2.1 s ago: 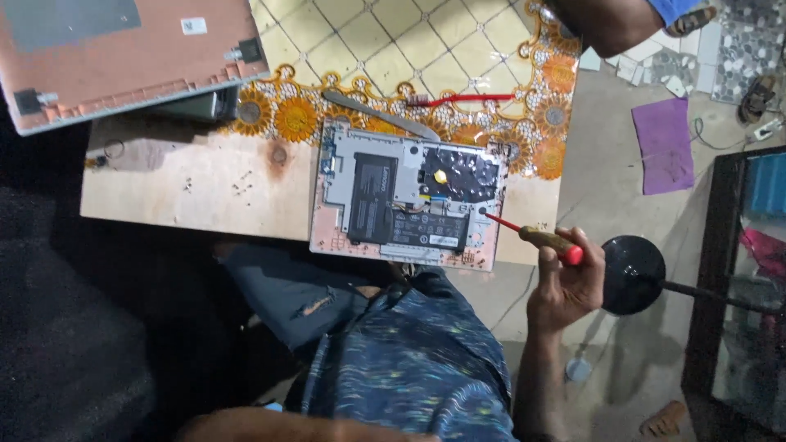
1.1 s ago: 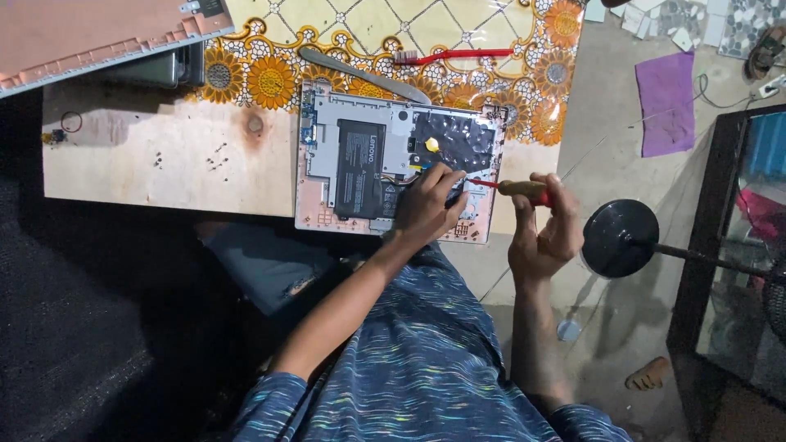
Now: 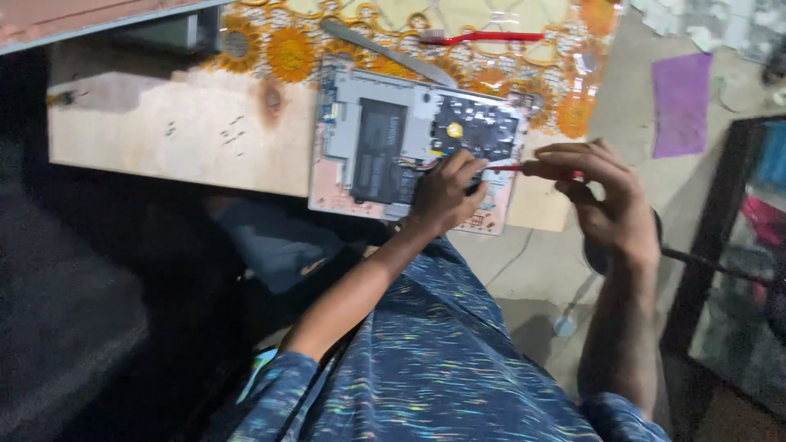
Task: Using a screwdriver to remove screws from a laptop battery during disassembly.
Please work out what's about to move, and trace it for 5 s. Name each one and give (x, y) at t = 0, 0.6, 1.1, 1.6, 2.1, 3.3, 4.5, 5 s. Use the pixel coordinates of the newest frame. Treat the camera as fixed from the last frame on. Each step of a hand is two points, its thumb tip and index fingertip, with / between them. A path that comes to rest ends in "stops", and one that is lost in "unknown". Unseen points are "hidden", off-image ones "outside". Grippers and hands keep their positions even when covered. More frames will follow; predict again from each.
red and olive screwdriver: (536, 168) (541, 182) (538, 180) (524, 186) (513, 187) (522, 189) (526, 181) (526, 178)
left hand: (486, 183)/(485, 163) (241, 172)/(225, 147) (241, 138)/(219, 112) (228, 137)/(214, 110) (236, 127)/(232, 104) (237, 94)/(244, 89) (230, 106)/(229, 94) (222, 120)/(227, 92)
right hand: (550, 179)/(537, 162) (570, 198)/(564, 169) (560, 193)/(556, 167) (538, 201)/(530, 175) (520, 202)/(509, 183) (537, 204)/(529, 181) (548, 202)/(534, 168) (546, 196)/(535, 162)

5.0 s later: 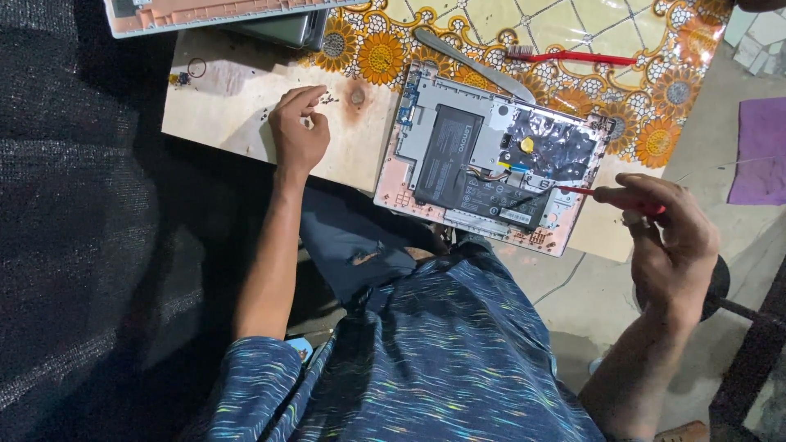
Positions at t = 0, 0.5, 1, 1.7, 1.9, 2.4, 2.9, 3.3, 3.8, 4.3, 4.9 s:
left hand: (313, 111)/(322, 86) (322, 107)/(329, 87) (313, 100)/(314, 79) (335, 98)/(333, 91) (337, 99)/(334, 89) (333, 100)/(332, 95) (332, 99)/(334, 91) (323, 110)/(329, 87) (337, 109)/(335, 82) (563, 194)/(592, 183) (577, 190)/(578, 182)
right hand: (630, 218)/(625, 181) (631, 218)/(624, 181) (634, 223)/(624, 181) (633, 218)/(625, 182) (633, 221)/(627, 181) (636, 222)/(629, 179) (634, 211)/(633, 176) (631, 206)/(633, 176) (623, 203)/(633, 178) (642, 204)/(643, 164) (572, 183)/(582, 175)

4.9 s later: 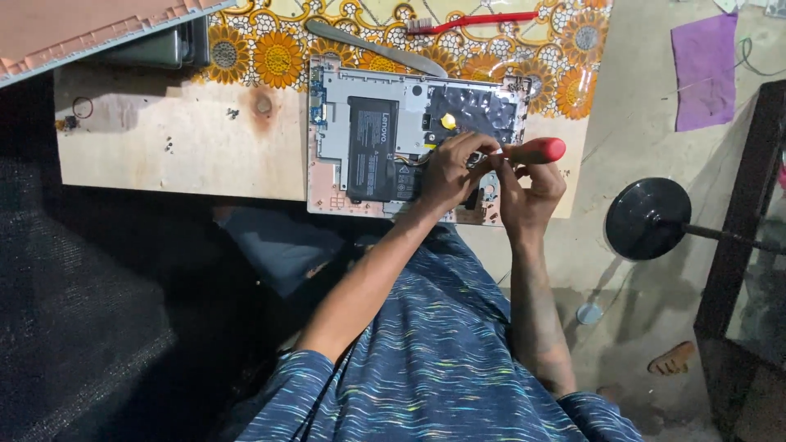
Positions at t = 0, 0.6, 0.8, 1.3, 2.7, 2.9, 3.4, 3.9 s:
red and olive screwdriver: (521, 153) (530, 152) (530, 154) (523, 145) (531, 154) (537, 154) (545, 157) (560, 158)
left hand: (502, 160)/(502, 151) (490, 165)/(498, 146) (490, 164)/(500, 151) (486, 163)/(496, 156) (478, 167)/(479, 158) (478, 167)/(478, 159) (481, 164)/(482, 158) (488, 157)/(486, 157)
right hand: (495, 154)/(501, 145) (500, 154)/(507, 142) (497, 153)/(506, 142) (499, 153)/(504, 142) (500, 156)/(509, 144) (511, 156)/(509, 145) (518, 159)/(516, 148) (526, 157)/(535, 148)

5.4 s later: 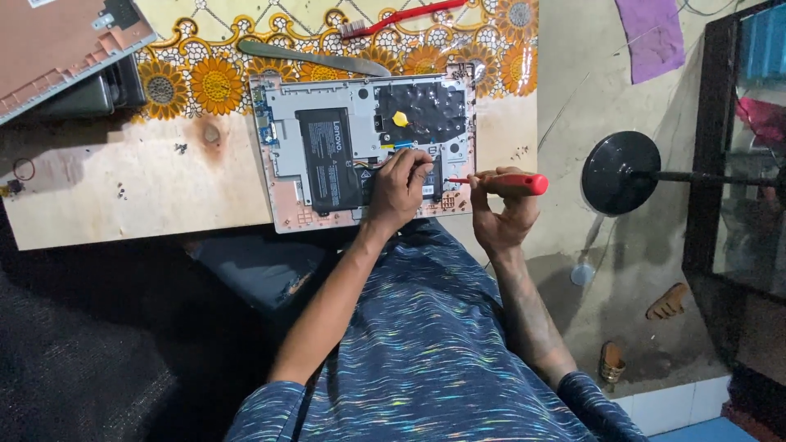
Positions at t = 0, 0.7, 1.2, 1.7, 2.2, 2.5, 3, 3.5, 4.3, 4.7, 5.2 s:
red and olive screwdriver: (496, 183) (481, 183) (474, 193) (472, 191) (474, 184) (479, 171) (495, 176) (489, 175) (476, 164) (480, 175) (494, 178)
left hand: (430, 163)/(430, 163) (437, 159)/(440, 157) (492, 201)/(506, 202) (518, 194)/(529, 185) (500, 184)/(506, 186) (463, 159)/(468, 161) (440, 185)/(443, 184) (438, 181)/(440, 179) (435, 193)/(444, 182) (430, 190)/(445, 184) (436, 185)/(445, 182)
right hand: (474, 178)/(497, 173) (460, 182)/(466, 193) (484, 191)/(473, 193) (473, 181)/(470, 182) (458, 186)/(463, 173) (458, 180)/(460, 176) (456, 180)/(463, 166) (451, 181)/(467, 160) (449, 179)/(460, 170) (452, 181)/(461, 177) (459, 178)/(464, 172)

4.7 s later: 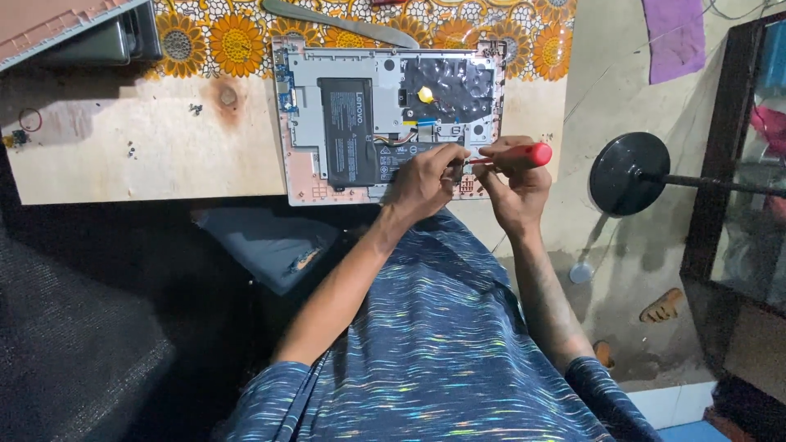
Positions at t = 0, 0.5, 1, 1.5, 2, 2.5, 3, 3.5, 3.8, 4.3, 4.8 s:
red and olive screwdriver: (506, 157) (520, 161) (525, 163) (518, 168) (515, 157) (530, 152) (531, 150) (535, 149) (516, 171) (515, 154) (465, 115)
left hand: (450, 171)/(467, 166) (457, 166)/(466, 164) (461, 164)/(467, 161) (457, 164)/(466, 163) (458, 166)/(467, 164) (458, 163)/(464, 162) (458, 163)/(466, 161) (447, 148)/(447, 140) (393, 129)/(395, 124) (341, 124)/(345, 119) (308, 129)/(306, 122)
right hand: (475, 162)/(486, 159) (483, 160)/(488, 154) (488, 160)/(494, 152) (479, 164)/(487, 143) (480, 161)/(489, 148) (487, 157)/(501, 138) (482, 157)/(499, 135) (487, 156)/(534, 123) (493, 172)/(512, 153) (485, 150)/(512, 135) (437, 114)/(469, 91)

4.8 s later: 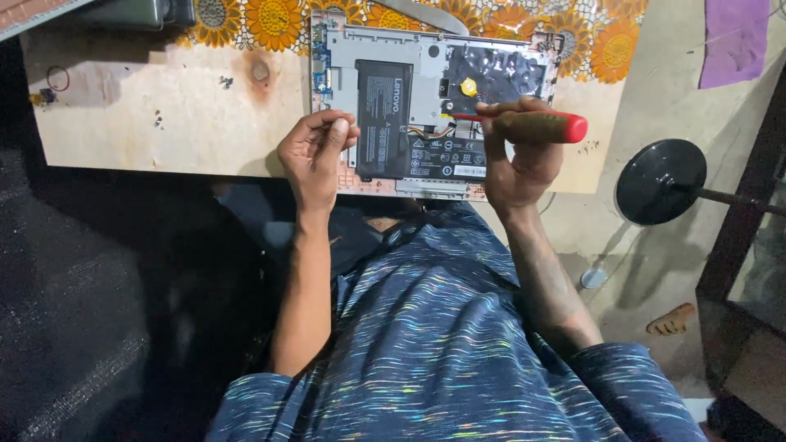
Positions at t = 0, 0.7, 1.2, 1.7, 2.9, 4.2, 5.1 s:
red and olive screwdriver: (516, 124) (526, 132) (518, 137) (499, 116) (437, 109) (424, 112) (417, 112)
left hand: (343, 120)/(341, 113) (268, 139)/(272, 130) (270, 140)/(270, 123) (270, 142)/(268, 122) (368, 133)/(370, 95) (440, 130)/(436, 91) (432, 126)/(431, 95)
right hand: (484, 119)/(525, 99) (499, 126)/(564, 104) (489, 130)/(556, 105) (466, 109)/(541, 78) (433, 121)/(423, 117) (424, 115)/(412, 115) (429, 124)/(408, 114)

